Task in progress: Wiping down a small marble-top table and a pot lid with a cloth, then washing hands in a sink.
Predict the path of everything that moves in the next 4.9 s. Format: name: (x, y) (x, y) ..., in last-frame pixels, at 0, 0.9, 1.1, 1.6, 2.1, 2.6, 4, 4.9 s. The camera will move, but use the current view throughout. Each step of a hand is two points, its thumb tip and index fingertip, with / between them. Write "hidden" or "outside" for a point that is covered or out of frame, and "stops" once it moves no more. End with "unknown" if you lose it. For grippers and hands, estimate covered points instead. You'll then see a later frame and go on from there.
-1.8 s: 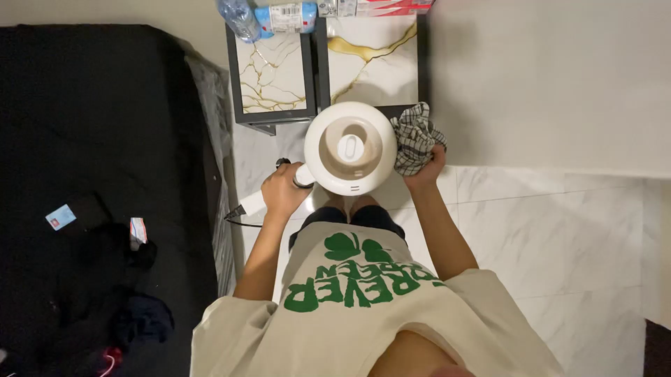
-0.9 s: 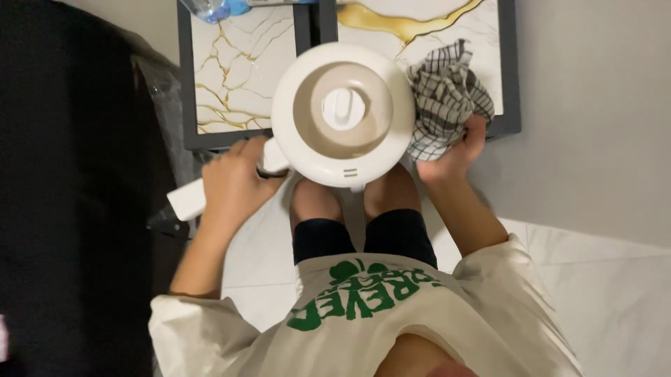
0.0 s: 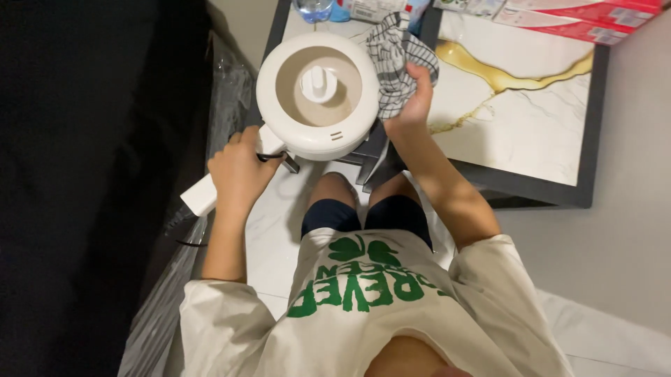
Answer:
white electric pot with long handle and cord: (319, 107) (306, 78) (303, 73) (316, 60) stops
white-rimmed glass pot lid: (318, 92) (301, 61) (298, 61) (314, 48) stops
black and white checked cloth: (399, 63) (405, 68) (465, 92) (567, 155) (385, 120) (598, 137) (598, 104) (470, 29)
left hand: (283, 156)/(259, 139) (286, 133)/(258, 108) (284, 133)/(254, 106) (320, 125)/(297, 106) (376, 147)/(362, 116) (418, 147)/(424, 122) (415, 152)/(419, 118) (411, 154)/(414, 118)
right hand: (410, 65)/(389, 48) (422, 66)/(401, 50) (486, 95)/(465, 79) (533, 165)/(561, 145) (382, 152)/(379, 124) (584, 148)/(607, 133) (579, 116)/(604, 99) (448, 46)/(464, 19)

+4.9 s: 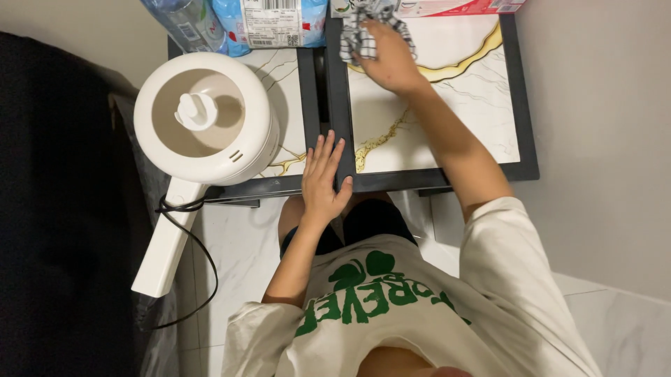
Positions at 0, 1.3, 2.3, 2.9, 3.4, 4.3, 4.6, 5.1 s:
black and white checked cloth: (372, 31) (514, 141) (380, 152) (513, 113) (487, 38) (340, 37) (323, 45) (332, 128)
left hand: (350, 176)/(342, 140) (340, 180)/(306, 142) (332, 172)/(311, 134) (346, 172)/(341, 144) (346, 178)/(340, 148) (343, 181)/(336, 150) (341, 180)/(331, 149) (322, 194)/(311, 159)
right hand: (356, 54)/(363, 23) (499, 157)/(515, 141) (393, 176)/(396, 166) (495, 130)/(517, 108) (481, 40)/(494, 25) (327, 61)/(329, 22) (313, 72)/(307, 34) (334, 160)/(316, 125)

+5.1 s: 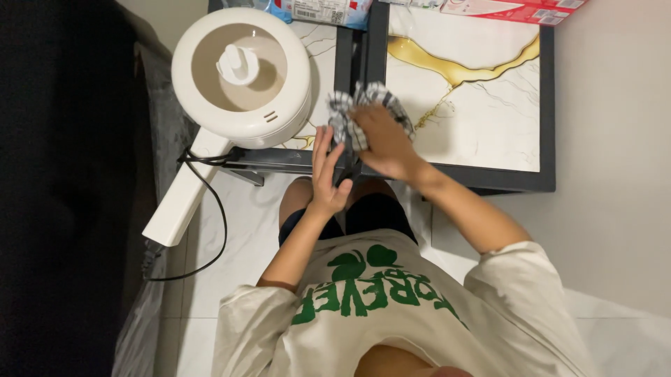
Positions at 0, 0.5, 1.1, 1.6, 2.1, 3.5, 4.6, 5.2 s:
white electric pot with long handle and cord: (245, 86) (245, 86) (242, 94) (146, 123) (94, 132) (187, 79) (224, 48) (231, 54)
white-rimmed glass pot lid: (241, 72) (241, 72) (235, 80) (135, 111) (81, 118) (181, 65) (219, 32) (226, 38)
black and white checked cloth: (367, 115) (362, 125) (336, 50) (275, 54) (257, 102) (273, 167) (282, 152) (296, 137)
left hand: (350, 178)/(343, 142) (225, 167)/(166, 119) (221, 177)/(192, 150) (155, 219)/(111, 195) (101, 238)/(45, 204) (138, 148)/(95, 96) (192, 138)/(167, 93) (203, 139)/(181, 100)
right hand: (362, 147)/(352, 109) (365, 129)/(359, 122) (316, 77)/(317, 38) (272, 84)/(252, 53) (267, 128)/(239, 110) (293, 199)/(257, 189) (303, 169)/(268, 162) (308, 146)/(279, 126)

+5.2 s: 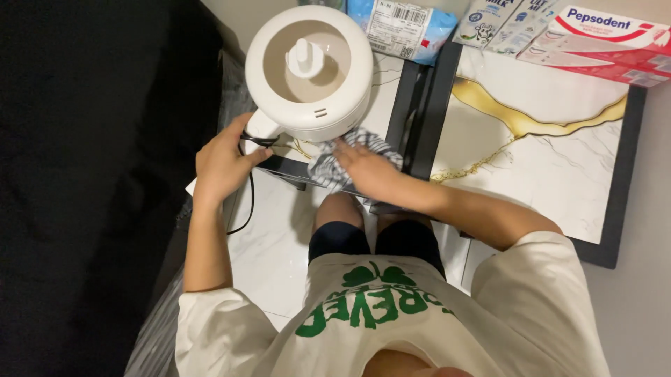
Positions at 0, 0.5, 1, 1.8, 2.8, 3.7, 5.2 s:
white electric pot with long handle and cord: (310, 84) (330, 91) (335, 101) (337, 113) (349, 112) stops
white-rimmed glass pot lid: (308, 66) (329, 74) (338, 83) (342, 95) (349, 85) (446, 132) (439, 172)
black and white checked cloth: (351, 159) (334, 179) (378, 72) (288, 78) (515, 102) (485, 116) (494, 229)
left hand: (270, 154)/(258, 116) (283, 156)/(274, 120) (286, 160)/(279, 118) (288, 161)/(279, 119) (357, 83)/(350, 68) (433, 125)/(442, 124) (428, 167)/(443, 160)
right hand: (361, 170)/(337, 147) (369, 192)/(335, 171) (413, 94)/(383, 69) (312, 72)/(284, 72) (525, 121)/(549, 82) (481, 130)/(492, 104) (488, 241)/(512, 227)

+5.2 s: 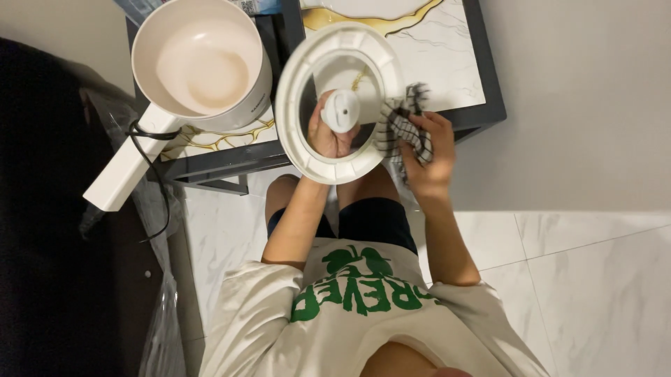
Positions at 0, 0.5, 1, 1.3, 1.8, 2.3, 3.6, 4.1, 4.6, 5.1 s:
white-rimmed glass pot lid: (341, 104) (377, 126) (354, 126) (334, 124) (355, 130) (357, 135) (351, 170) (365, 190) (360, 166) (361, 152)
black and white checked cloth: (404, 128) (431, 93) (366, 145) (351, 128) (337, 137) (328, 169) (370, 161) (353, 184) (363, 194) (376, 153)
left hand: (329, 103)/(340, 91) (370, 123)/(373, 106) (338, 115)/(354, 110) (315, 109)/(341, 118) (342, 131)/(357, 118) (337, 121)/(354, 119) (340, 155)/(358, 168) (350, 185)/(361, 180) (349, 159)/(368, 159) (353, 145)/(364, 149)
right hand: (406, 142)/(415, 116) (411, 103)/(424, 83) (358, 158)/(354, 141) (348, 147)/(346, 115) (337, 164)/(333, 138) (327, 182)/(324, 164) (374, 169)/(371, 144) (360, 196)/(344, 176) (371, 205)/(362, 186) (384, 164)/(379, 137)

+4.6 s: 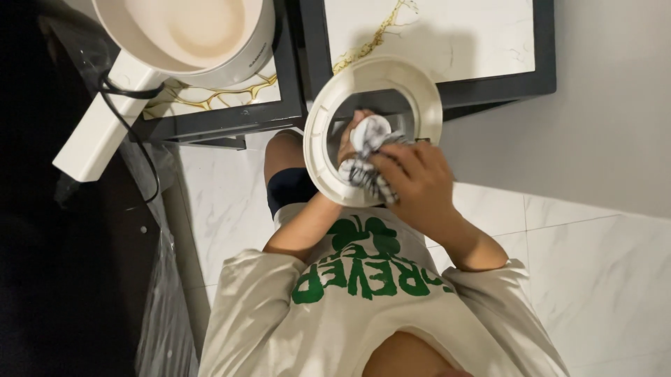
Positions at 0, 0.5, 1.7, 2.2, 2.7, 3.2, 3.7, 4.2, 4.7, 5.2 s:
white-rimmed glass pot lid: (372, 131) (375, 114) (303, 107) (346, 118) (347, 106) (386, 142) (364, 71) (391, 102) (411, 41) (372, 39)
black and white checked cloth: (375, 168) (396, 122) (577, 114) (449, 98) (433, 111) (424, 82) outside (407, 34) (533, 22) (457, 97)
left hand: (360, 122)/(381, 123) (366, 105)/(379, 111) (279, 98)/(305, 100) (327, 105)/(349, 108) (328, 89)/(349, 99) (388, 122)/(392, 135) (367, 50)/(380, 72) (402, 79)/(412, 87) (274, 70)/(327, 81) (294, 74)/(302, 20)
right hand: (382, 180)/(375, 159) (404, 135)/(403, 103) (566, 126)/(614, 123) (456, 102)/(459, 77) (417, 120)/(442, 93) (425, 88)/(436, 54) (430, 14)/outside (427, 38)/(417, 18) (494, 57)/(516, 63) (451, 106)/(459, 108)

